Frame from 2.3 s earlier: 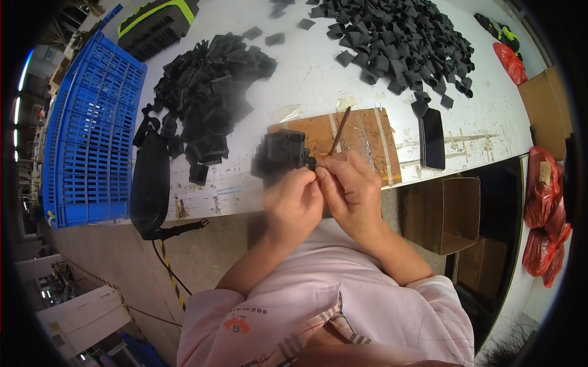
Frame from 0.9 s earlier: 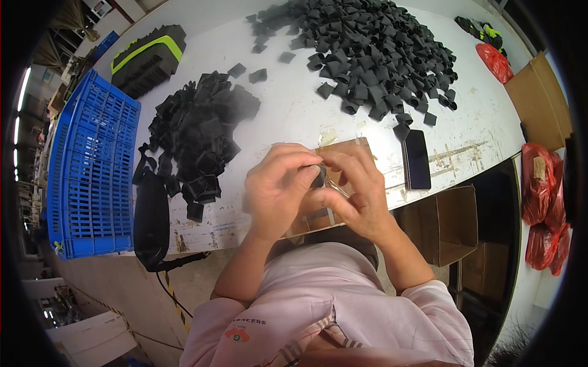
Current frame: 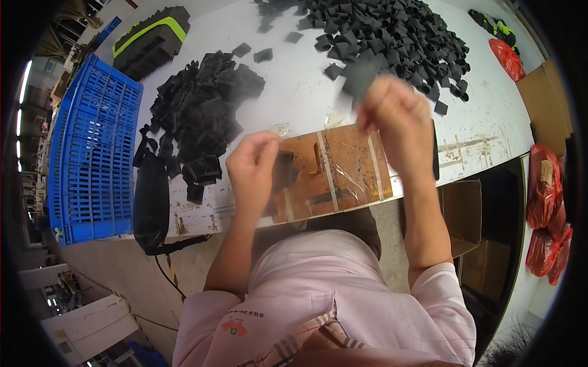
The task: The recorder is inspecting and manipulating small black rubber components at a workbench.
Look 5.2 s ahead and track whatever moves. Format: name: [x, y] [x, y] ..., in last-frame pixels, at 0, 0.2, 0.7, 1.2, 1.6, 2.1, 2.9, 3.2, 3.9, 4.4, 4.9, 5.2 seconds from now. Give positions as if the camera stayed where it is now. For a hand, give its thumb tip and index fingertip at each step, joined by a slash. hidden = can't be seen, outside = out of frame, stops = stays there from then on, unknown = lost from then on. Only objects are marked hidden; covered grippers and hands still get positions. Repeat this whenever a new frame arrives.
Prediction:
small black fabric sleeve: hidden hidden hidden [304, 178] [312, 177] [314, 183] [323, 153] [305, 151] [314, 153] [299, 143] [305, 142] hidden
left hand: [273, 146]/[274, 135] [278, 155]/[268, 137] [289, 169]/[279, 165] [296, 183]/[296, 182] [294, 171]/[288, 166] [294, 175]/[297, 162] [305, 152]/[311, 142] [281, 152]/[284, 147] [304, 150]/[305, 145] [287, 154]/[293, 161] [294, 145]/[303, 145] [293, 156]/[279, 151]
right hand: [371, 90]/[356, 103] [355, 139]/[344, 144] [322, 189]/[323, 200] [307, 189]/[309, 187] [320, 177]/[323, 171] [326, 172]/[326, 189] [318, 169]/[329, 139] [320, 161]/[326, 150] [321, 158]/[326, 154] [320, 153]/[330, 151] [324, 155]/[330, 152] [371, 66]/[361, 67]

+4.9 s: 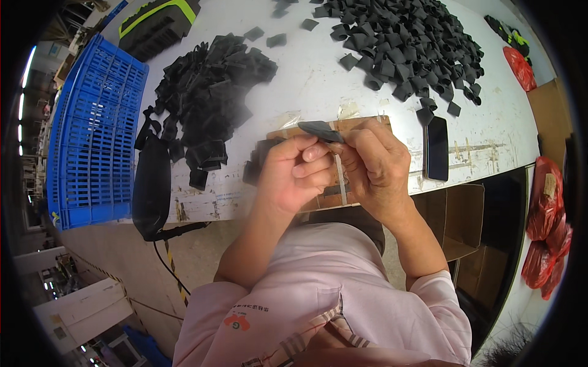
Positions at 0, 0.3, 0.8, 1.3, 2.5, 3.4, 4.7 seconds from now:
small black fabric sleeve: hidden hidden hidden hidden [309, 192] [328, 166] hidden
left hand: [307, 134]/[318, 134] [302, 145]/[288, 139] [298, 157]/[289, 156] [290, 153]/[287, 149] [296, 187]/[300, 186] [317, 169]/[314, 164] [328, 118]/[336, 104]
right hand: [340, 146]/[347, 144] [394, 58]/[382, 58] [324, 177]/[323, 193] [318, 186]/[320, 199] [314, 178]/[314, 182] [339, 163]/[332, 158] [265, 121]/[265, 116]

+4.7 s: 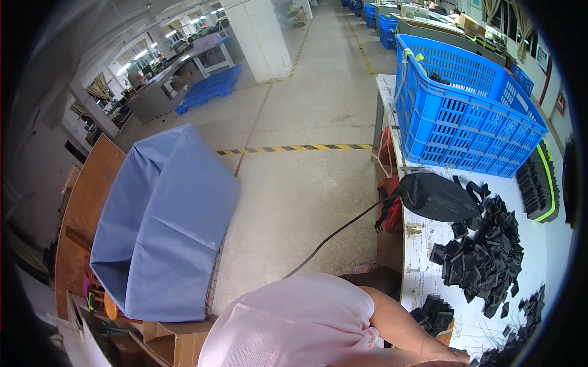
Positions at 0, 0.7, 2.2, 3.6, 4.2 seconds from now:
left hand: outside outside outside [460, 356]/[459, 357] outside
right hand: [468, 325]/[470, 322] outside outside outside outside

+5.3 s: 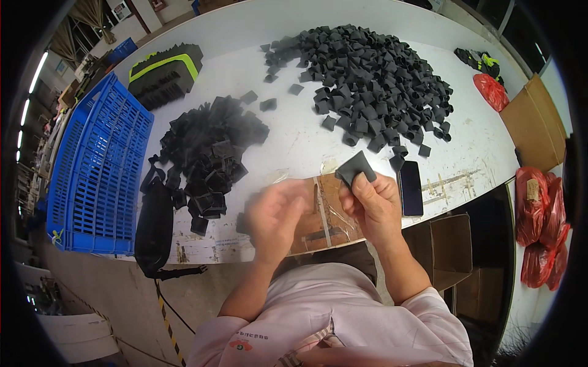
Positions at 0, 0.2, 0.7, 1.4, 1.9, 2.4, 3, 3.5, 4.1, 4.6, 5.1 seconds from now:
small black fabric sleeve: [356, 171] [342, 202] [333, 220] hidden hidden hidden hidden hidden hidden hidden hidden
small black fabric sleeve: hidden hidden [261, 242] [258, 240] [267, 243] [293, 231] [292, 235] [307, 228] [313, 194] [317, 192] [322, 192]
left hand: [301, 199]/[300, 182] [328, 222]/[329, 203] [322, 230]/[318, 230] [263, 246]/[255, 235] [263, 248]/[263, 240] [283, 237]/[290, 238] [303, 238]/[302, 239] [310, 232]/[309, 221] [300, 189]/[304, 179] [305, 187]/[305, 182] [309, 188]/[312, 182]
right hand: [357, 173]/[346, 195] [352, 202]/[337, 221] [347, 231]/[353, 225] [404, 128]/[400, 129] [293, 245]/[293, 234] [309, 239]/[311, 236] [305, 243]/[308, 233] [322, 223]/[323, 224] [322, 180]/[324, 197] [316, 174]/[319, 192] [324, 185]/[328, 178]

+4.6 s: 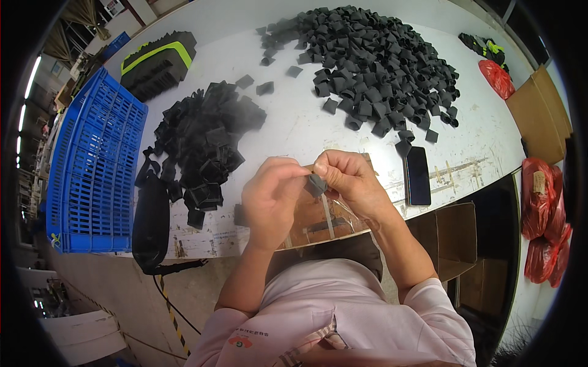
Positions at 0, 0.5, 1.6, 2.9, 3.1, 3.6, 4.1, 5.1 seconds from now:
small black fabric sleeve: [316, 185] [322, 186] [305, 180] [323, 219] [320, 221] hidden hidden hidden
small black fabric sleeve: hidden hidden hidden hidden hidden hidden [294, 213] [305, 221]
left hand: [303, 178]/[304, 173] [308, 179]/[311, 172] [275, 171]/[285, 167] [330, 218]/[330, 215] [319, 218]/[318, 219] [239, 221]/[236, 219] [279, 233]/[275, 219] [295, 229]/[293, 217]
right hand: [316, 163]/[319, 182] [325, 176]/[330, 167] [318, 182]/[332, 186] [340, 206]/[337, 209] [343, 202]/[341, 206] [312, 224]/[312, 231] [304, 211]/[297, 208] [311, 216]/[311, 212]

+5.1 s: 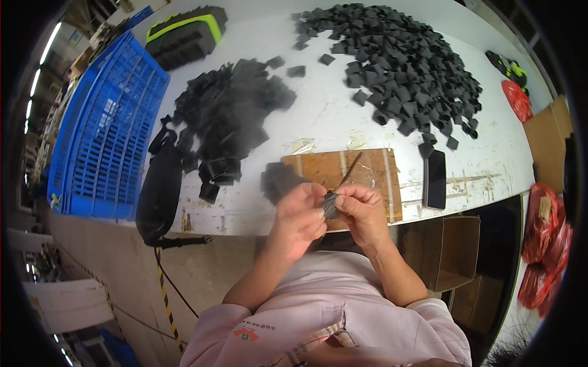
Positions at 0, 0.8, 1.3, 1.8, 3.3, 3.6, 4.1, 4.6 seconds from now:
small black fabric sleeve: [330, 205] [345, 157] [358, 167] [339, 161] hidden hidden hidden hidden
small black fabric sleeve: hidden hidden hidden hidden [313, 195] [313, 198] [311, 192] [338, 188]
left hand: [321, 212]/[320, 199] [322, 152]/[334, 136] [346, 159]/[347, 140] [311, 156]/[318, 152] [293, 193]/[298, 183] [301, 204]/[304, 199] [310, 203]/[309, 199] [321, 183]/[320, 172]
right hand: [335, 201]/[335, 197] [358, 140]/[358, 162] [365, 165]/[372, 148] [351, 171]/[360, 165] [316, 190]/[314, 199] [319, 190]/[315, 197] [317, 205]/[321, 196] [351, 185]/[345, 196]

